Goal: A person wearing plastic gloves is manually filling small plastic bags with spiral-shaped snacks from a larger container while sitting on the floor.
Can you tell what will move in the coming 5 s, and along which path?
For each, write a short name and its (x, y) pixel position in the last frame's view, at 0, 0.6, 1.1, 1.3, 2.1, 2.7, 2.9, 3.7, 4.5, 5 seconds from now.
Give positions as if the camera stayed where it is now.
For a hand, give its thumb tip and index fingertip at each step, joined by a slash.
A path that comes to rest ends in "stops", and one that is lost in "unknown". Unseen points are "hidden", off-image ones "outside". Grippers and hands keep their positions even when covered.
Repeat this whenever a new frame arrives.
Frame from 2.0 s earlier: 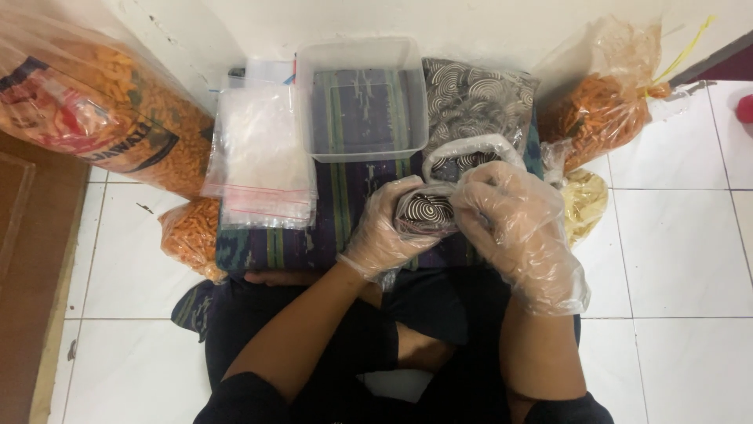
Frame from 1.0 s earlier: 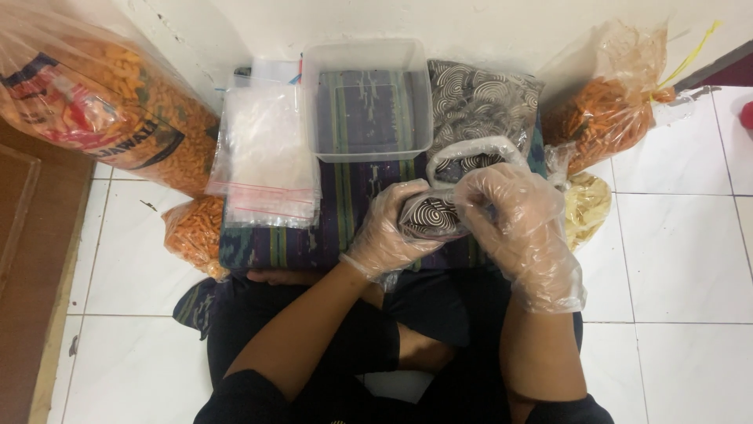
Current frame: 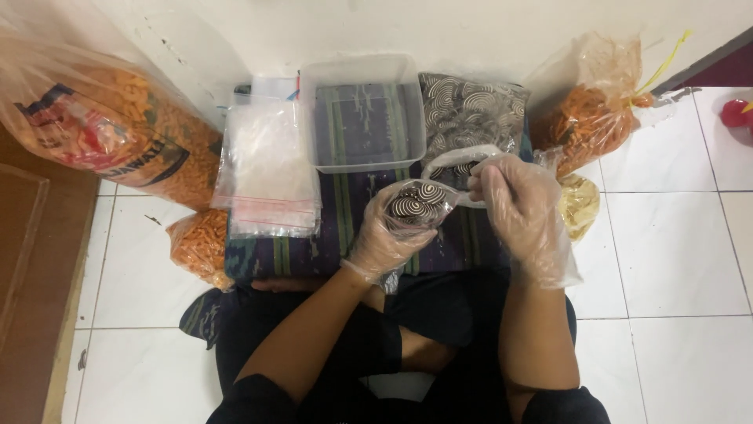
brown and white spiral snack piece: hidden hidden hidden hidden hidden hidden hidden hidden (480, 163) (432, 200)
right hand: (482, 167)/(470, 185) (441, 193)/(442, 164) (443, 189)/(443, 167) (446, 190)/(448, 171) (462, 185)/(461, 188) (444, 185)/(441, 170) (446, 187)/(442, 173) (448, 180)/(442, 167) (471, 169)/(477, 159) (446, 200)/(449, 198)

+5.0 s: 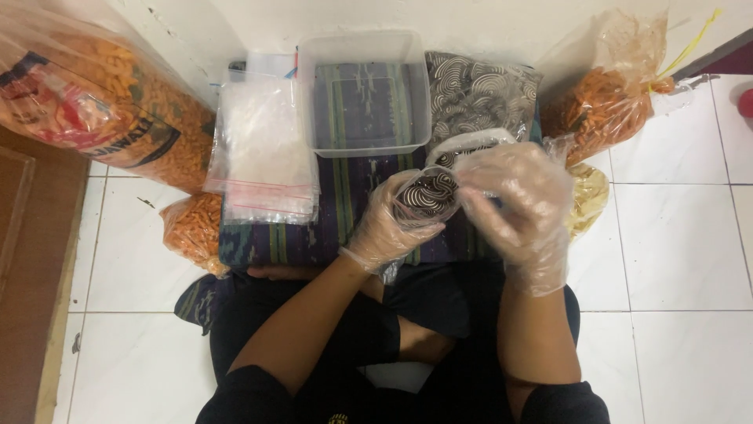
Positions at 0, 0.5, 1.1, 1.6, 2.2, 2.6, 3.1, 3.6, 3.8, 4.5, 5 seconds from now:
right hand: (455, 189)/(458, 187) (477, 185)/(475, 178) (457, 179)/(454, 155) (454, 177)/(458, 148) (448, 178)/(452, 150) (452, 177)/(454, 157) (475, 185)/(479, 174) (465, 172)/(458, 173) (459, 170)/(457, 170) (492, 155)/(495, 154) (506, 158)/(514, 161)

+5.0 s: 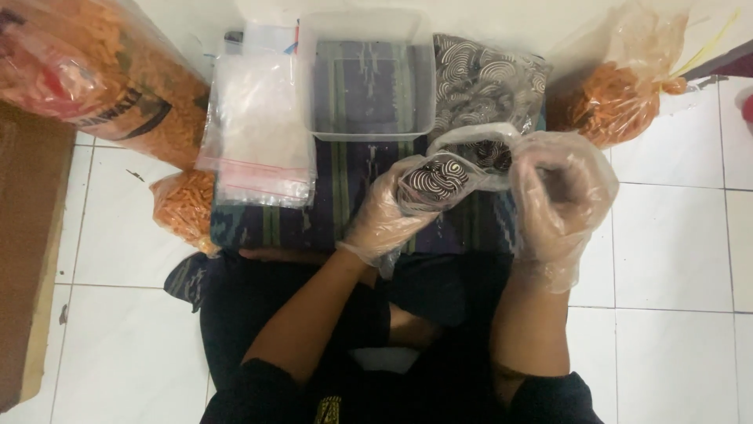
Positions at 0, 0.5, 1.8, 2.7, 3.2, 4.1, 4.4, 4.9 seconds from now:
small clear zip bag of spiral snacks: (433, 183) (427, 179) (437, 187) (433, 193) (432, 195) (411, 168) (424, 173) (421, 171)
brown and white spiral snack piece: hidden hidden (505, 163) (450, 184) (445, 191) hidden hidden hidden
left hand: (452, 199)/(433, 168) (449, 185)/(425, 159) (449, 209)/(437, 174) (467, 206)/(450, 175) (465, 208)/(446, 173) (439, 190)/(410, 166) (441, 198)/(418, 158) (435, 199)/(411, 159)
right hand: (514, 156)/(521, 159) (474, 177)/(482, 162) (518, 180)/(526, 174) (458, 188)/(460, 185) (454, 195)/(457, 191) (508, 165)/(495, 169) (464, 180)/(463, 171) (464, 176)/(465, 154)

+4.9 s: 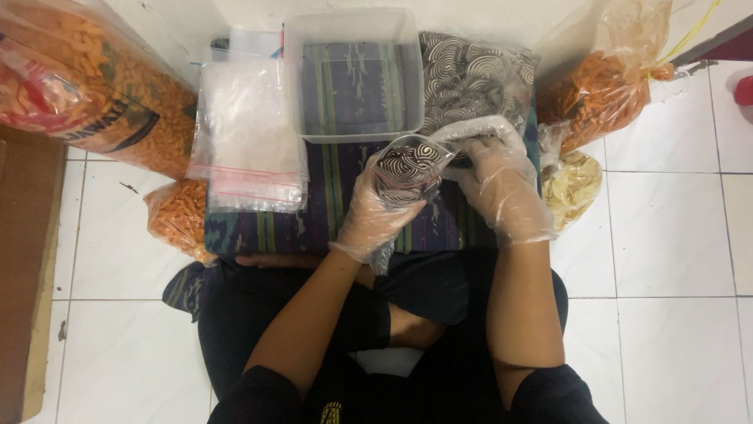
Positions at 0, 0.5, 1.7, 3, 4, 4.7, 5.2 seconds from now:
right hand: (455, 172)/(455, 149) (451, 162)/(454, 155) (461, 169)/(453, 145) (440, 155)/(450, 148) (460, 169)/(461, 158) (466, 163)/(464, 161) (479, 175)/(477, 159)

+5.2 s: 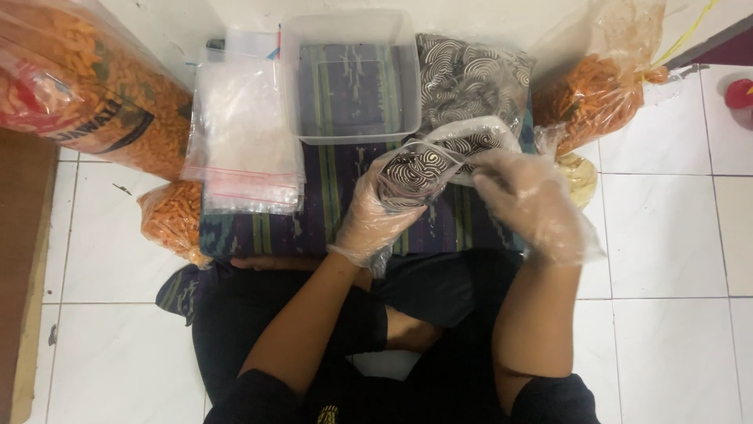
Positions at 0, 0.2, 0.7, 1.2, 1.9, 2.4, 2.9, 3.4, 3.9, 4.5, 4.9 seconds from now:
small clear zip bag of spiral snacks: (416, 175) (418, 176) (421, 177) (420, 177) (417, 175) (396, 168) (399, 169) (408, 171) stops
left hand: (434, 196)/(410, 161) (434, 194)/(411, 161) (438, 196)/(413, 163) (434, 197)/(413, 163) (433, 198)/(411, 166) (421, 195)/(385, 160) (418, 194)/(388, 164) (426, 198)/(397, 159) (424, 200)/(396, 162) stops
right hand: (478, 178)/(475, 162) (462, 182)/(467, 154) (458, 168)/(457, 146) (452, 165)/(452, 149) (452, 171)/(456, 157) (452, 145)/(463, 145) (453, 145)/(463, 130) (440, 170)/(451, 161) (446, 152)/(458, 145) (437, 159)/(447, 153) (453, 159)/(457, 149)

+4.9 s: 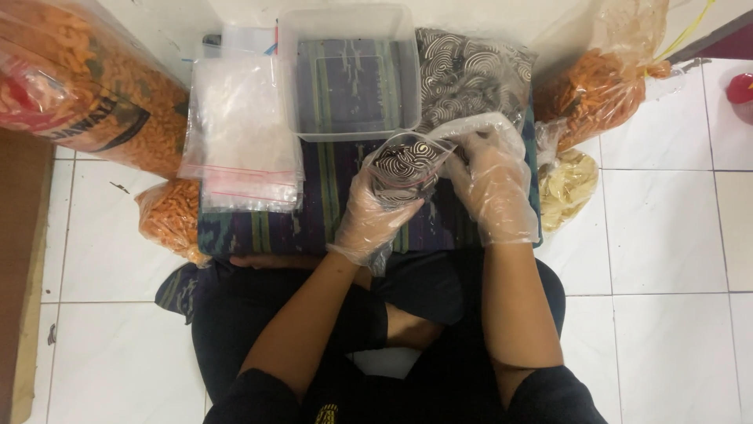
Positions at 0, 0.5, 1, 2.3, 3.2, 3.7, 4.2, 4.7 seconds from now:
right hand: (451, 154)/(454, 143) (451, 152)/(453, 145) (447, 165)/(453, 147) (434, 176)/(438, 157) (448, 153)/(452, 148) (435, 120)/(447, 116) (435, 177)/(438, 139) (434, 160)/(451, 103)

